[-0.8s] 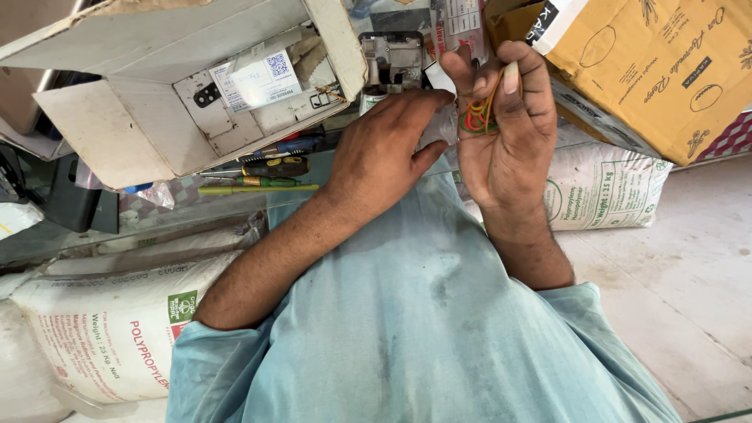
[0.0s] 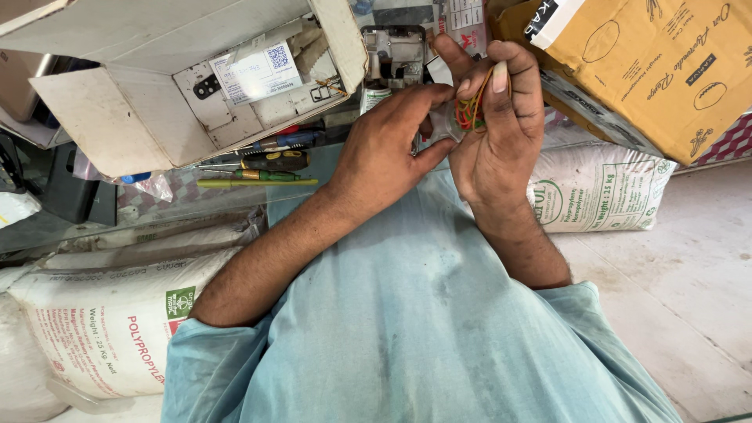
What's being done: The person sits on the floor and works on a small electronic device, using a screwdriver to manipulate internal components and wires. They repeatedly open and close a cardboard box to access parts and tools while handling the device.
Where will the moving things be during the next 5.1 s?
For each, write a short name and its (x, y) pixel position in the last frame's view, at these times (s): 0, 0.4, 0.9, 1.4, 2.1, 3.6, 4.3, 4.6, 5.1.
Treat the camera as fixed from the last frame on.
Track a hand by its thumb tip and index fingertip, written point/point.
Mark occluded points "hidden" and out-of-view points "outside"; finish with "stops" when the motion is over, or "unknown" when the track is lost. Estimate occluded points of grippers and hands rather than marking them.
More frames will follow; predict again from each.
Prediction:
bunch of colorful rubber bands: (469, 112) (463, 113) (459, 117) (437, 87) (436, 102) (472, 106) (471, 103) (468, 103) (475, 104)
small clear plastic bag: (443, 123) (446, 123) (445, 124) (429, 107) (428, 107) (459, 101) (464, 81) (464, 86) (454, 82)
left hand: (455, 148)/(449, 93) (456, 147)/(451, 97) (456, 143)/(451, 99) (442, 132)/(429, 80) (443, 129)/(436, 73) (454, 139)/(453, 78) (447, 122)/(441, 108) (445, 115)/(437, 102) (451, 123)/(446, 110)
right hand: (502, 78)/(488, 61) (489, 90)/(478, 76) (488, 115)/(456, 103) (437, 94)/(452, 86) (466, 106)/(454, 100) (463, 119)/(465, 89) (458, 107)/(477, 90) (455, 108)/(477, 90) (459, 104)/(482, 86)

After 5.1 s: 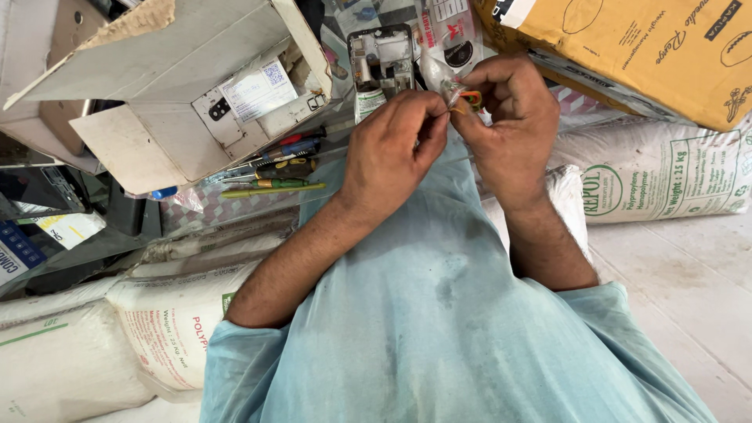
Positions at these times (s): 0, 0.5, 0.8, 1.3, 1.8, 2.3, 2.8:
bunch of colorful rubber bands: (469, 99) (442, 93) (445, 106) (460, 119) (455, 106) hidden hidden
small clear plastic bag: (443, 80) (439, 91) (440, 101) (450, 96) (450, 101) (453, 99) (435, 110)
left hand: (444, 122)/(436, 110) (438, 109)/(431, 108) (434, 116)/(427, 110) (447, 127)/(439, 116) (440, 117)/(432, 111) (446, 130)/(440, 122) (431, 134)/(423, 127)
right hand: (453, 100)/(473, 80) (459, 101)/(444, 79) (453, 108)/(447, 88) (457, 106)/(460, 81) (463, 121)/(453, 92) (458, 110)/(466, 74) (441, 123)/(444, 93)

